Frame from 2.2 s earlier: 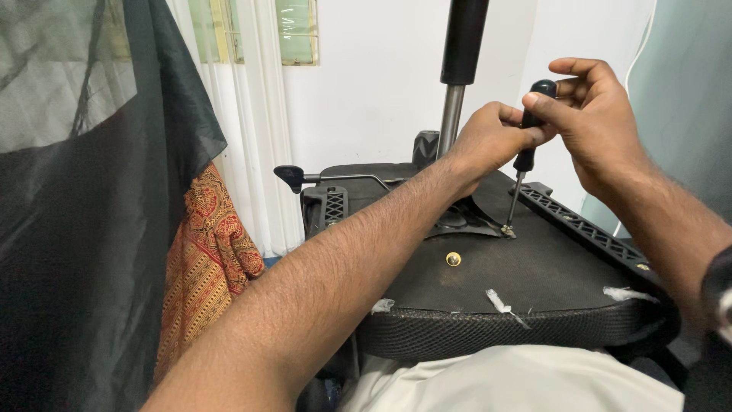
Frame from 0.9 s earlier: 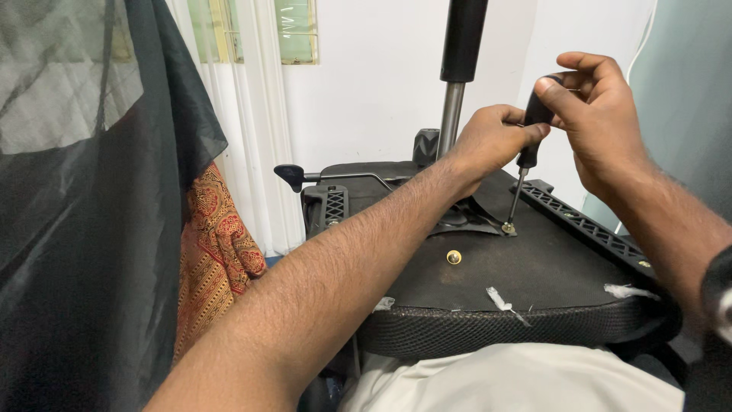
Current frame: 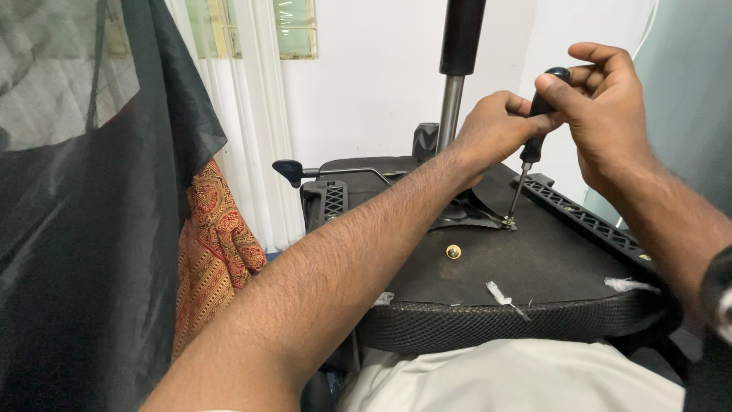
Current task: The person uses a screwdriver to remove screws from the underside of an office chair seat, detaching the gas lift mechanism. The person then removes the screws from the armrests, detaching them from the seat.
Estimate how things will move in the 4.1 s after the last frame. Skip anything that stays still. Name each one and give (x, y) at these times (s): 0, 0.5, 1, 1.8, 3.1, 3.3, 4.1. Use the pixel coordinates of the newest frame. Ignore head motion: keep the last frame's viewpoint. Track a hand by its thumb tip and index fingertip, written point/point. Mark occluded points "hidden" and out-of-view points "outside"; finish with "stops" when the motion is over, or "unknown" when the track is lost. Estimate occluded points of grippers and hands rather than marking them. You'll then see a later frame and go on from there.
left hand: (556, 119)/(533, 123) (546, 115)/(538, 119) (554, 116)/(536, 124) (550, 118)/(517, 114) (556, 123)/(536, 123) (553, 111)/(534, 113) (542, 120)/(528, 118)
right hand: (549, 83)/(577, 54) (565, 78)/(571, 55) (554, 83)/(574, 52) (555, 81)/(568, 56) (552, 80)/(577, 49) (563, 79)/(576, 50) (548, 86)/(564, 55)

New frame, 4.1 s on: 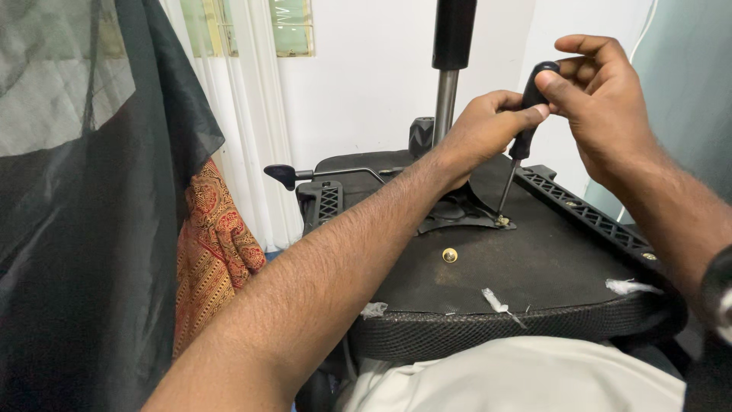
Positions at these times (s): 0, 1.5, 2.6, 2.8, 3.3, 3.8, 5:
black-handled screwdriver: (523, 140) (554, 144) (518, 155) (499, 181) (491, 195) (468, 143) (343, 174)
left hand: (541, 113)/(526, 112) (492, 194)/(487, 195) (409, 195)/(392, 210) (416, 212)/(393, 221) (415, 215)/(394, 221) (390, 176)/(391, 186) (340, 230)/(329, 236)
right hand: (547, 78)/(562, 46) (578, 101)/(585, 71) (492, 178)/(501, 167) (480, 207)/(487, 201) (479, 217)/(489, 206) (471, 99)/(453, 75) (344, 110)/(330, 83)

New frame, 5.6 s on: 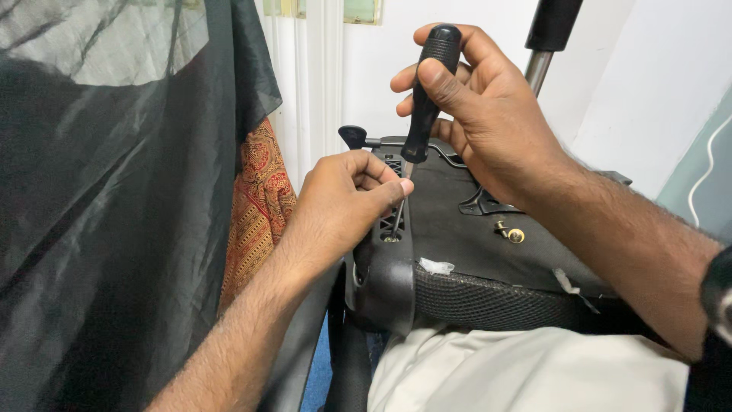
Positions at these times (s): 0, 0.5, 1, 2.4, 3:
left hand: (407, 186)/(393, 193) (412, 86)/(428, 75) (417, 98)/(422, 94) (447, 100)/(405, 94) (457, 98)/(408, 90)
right hand: (434, 64)/(419, 36) (418, 81)/(424, 25) (421, 41)/(410, 30) (439, 39)/(420, 33) (431, 43)/(420, 32)

